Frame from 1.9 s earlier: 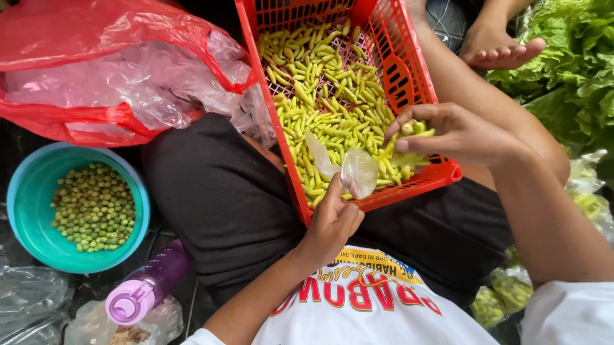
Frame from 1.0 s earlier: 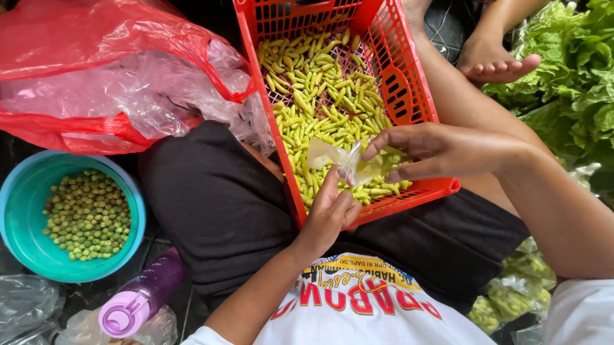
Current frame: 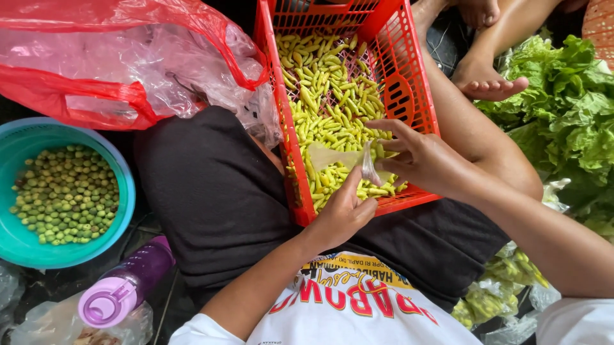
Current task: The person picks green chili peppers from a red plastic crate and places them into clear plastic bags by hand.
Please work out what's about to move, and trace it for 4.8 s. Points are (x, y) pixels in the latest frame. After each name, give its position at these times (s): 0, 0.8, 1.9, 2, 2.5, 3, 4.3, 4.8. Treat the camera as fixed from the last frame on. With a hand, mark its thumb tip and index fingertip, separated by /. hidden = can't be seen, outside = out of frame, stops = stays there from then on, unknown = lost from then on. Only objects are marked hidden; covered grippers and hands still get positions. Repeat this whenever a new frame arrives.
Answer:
left hand: (372, 202)/(380, 184) (362, 194)/(367, 176) (366, 190)/(373, 159) (368, 190)/(368, 146) (370, 192)/(379, 174) (369, 190)/(379, 162) (354, 194)/(363, 167) (354, 192)/(363, 163)
right hand: (382, 164)/(368, 124) (362, 138)/(365, 112) (380, 171)/(363, 166) (374, 154)/(361, 161) (401, 176)/(373, 154) (386, 177)/(365, 150) (381, 146)/(367, 129) (360, 182)/(353, 173)

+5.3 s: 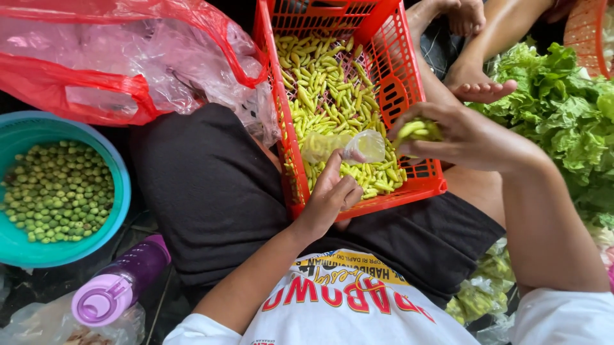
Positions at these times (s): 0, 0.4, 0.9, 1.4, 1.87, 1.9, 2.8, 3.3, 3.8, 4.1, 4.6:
small clear plastic bag: (345, 148) (334, 150) (342, 145) (345, 144) (343, 150) (343, 150) (338, 152) (340, 149) (352, 151) (357, 152) (358, 156)
handful of green chili peppers: (416, 133) (378, 146) (375, 149) hidden hidden hidden hidden hidden hidden hidden hidden
left hand: (357, 175)/(364, 164) (356, 177)/(364, 167) (357, 176)/(367, 167) (352, 183)/(362, 161) (352, 183)/(361, 161) (352, 183)/(361, 161) (354, 176)/(360, 168) (351, 188)/(360, 162) stops
right hand: (405, 149)/(390, 139) (378, 154)/(361, 145) (387, 162)/(368, 145) (391, 114)/(383, 95) (347, 180)/(344, 158) (349, 179)/(344, 159) (372, 147)/(361, 144) (387, 144)/(359, 109) (383, 154)/(377, 141) (401, 153)/(394, 135) (377, 170)/(363, 146)

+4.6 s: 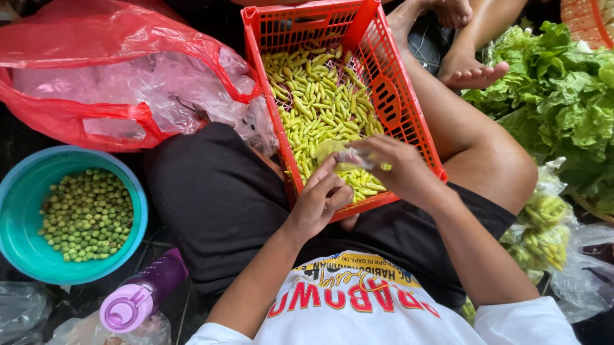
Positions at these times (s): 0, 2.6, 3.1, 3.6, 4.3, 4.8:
small clear plastic bag: (345, 155) (363, 166) (336, 158) (352, 175) (349, 177) (468, 222)
left hand: (342, 186)/(356, 159) (367, 184)/(364, 204) (351, 196)/(353, 187) (369, 204)/(373, 197) (369, 200)/(370, 202) (404, 248)/(421, 246)

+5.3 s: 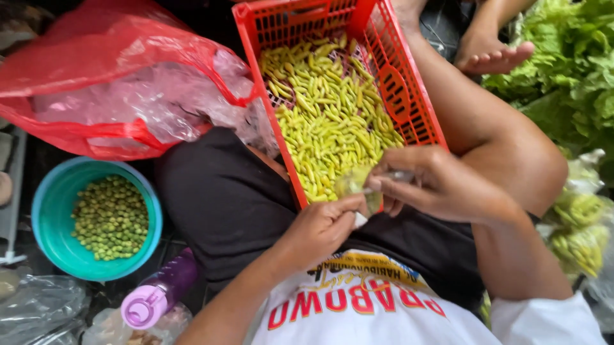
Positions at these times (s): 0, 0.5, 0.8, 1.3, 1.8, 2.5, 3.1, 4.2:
small clear plastic bag: (359, 188) (345, 183) (341, 184) (342, 189) (353, 191) (361, 196) (371, 197) (372, 187)
left hand: (352, 217)/(358, 225) (350, 203)/(368, 206) (348, 203)/(365, 206) (349, 218)/(375, 205) (353, 219)/(380, 210) (362, 209)/(355, 222) (359, 215)/(355, 228) (362, 204)/(364, 188)
right hand: (373, 187)/(372, 193) (372, 200)/(364, 187) (356, 212)/(356, 194) (367, 215)/(371, 208) (379, 214)/(387, 202) (372, 201)/(376, 199) (370, 209)/(382, 210) (397, 214)/(399, 208)

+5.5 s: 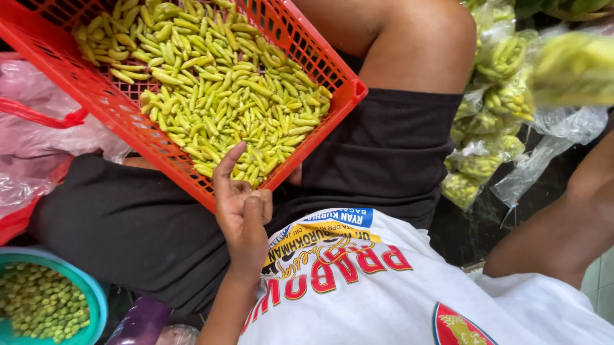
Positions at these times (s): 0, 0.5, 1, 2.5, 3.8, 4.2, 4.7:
small clear plastic bag: hidden hidden hidden (231, 116) (268, 173) (276, 178) (265, 164)
left hand: (261, 195)/(240, 142) (262, 195)/(271, 175) (279, 203)/(293, 193) (277, 199)/(282, 182) (274, 186)/(274, 192) (268, 206)/(268, 223) (280, 213)/(277, 197)

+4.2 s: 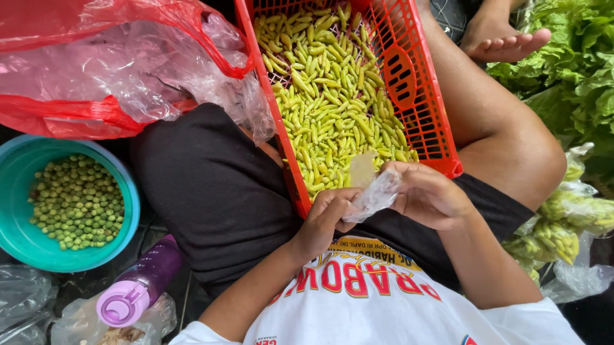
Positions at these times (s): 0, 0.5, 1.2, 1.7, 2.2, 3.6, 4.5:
small clear plastic bag: (370, 188) (371, 173) (358, 166) (362, 167) (346, 170) (349, 159) (341, 173)
handful of green chili peppers: hidden hidden hidden hidden hidden (425, 125) (400, 160)
left hand: (357, 206)/(350, 220) (363, 217)/(370, 203) (359, 209)/(369, 194) (356, 190)/(358, 193) (354, 197)/(360, 199) (365, 204)/(369, 194) (369, 203)/(371, 186)
right hand: (395, 181)/(388, 184) (380, 209)/(373, 172) (367, 201)/(355, 184) (423, 197)/(419, 182) (375, 186)/(365, 185) (410, 141)/(401, 124) (395, 162)/(374, 160)

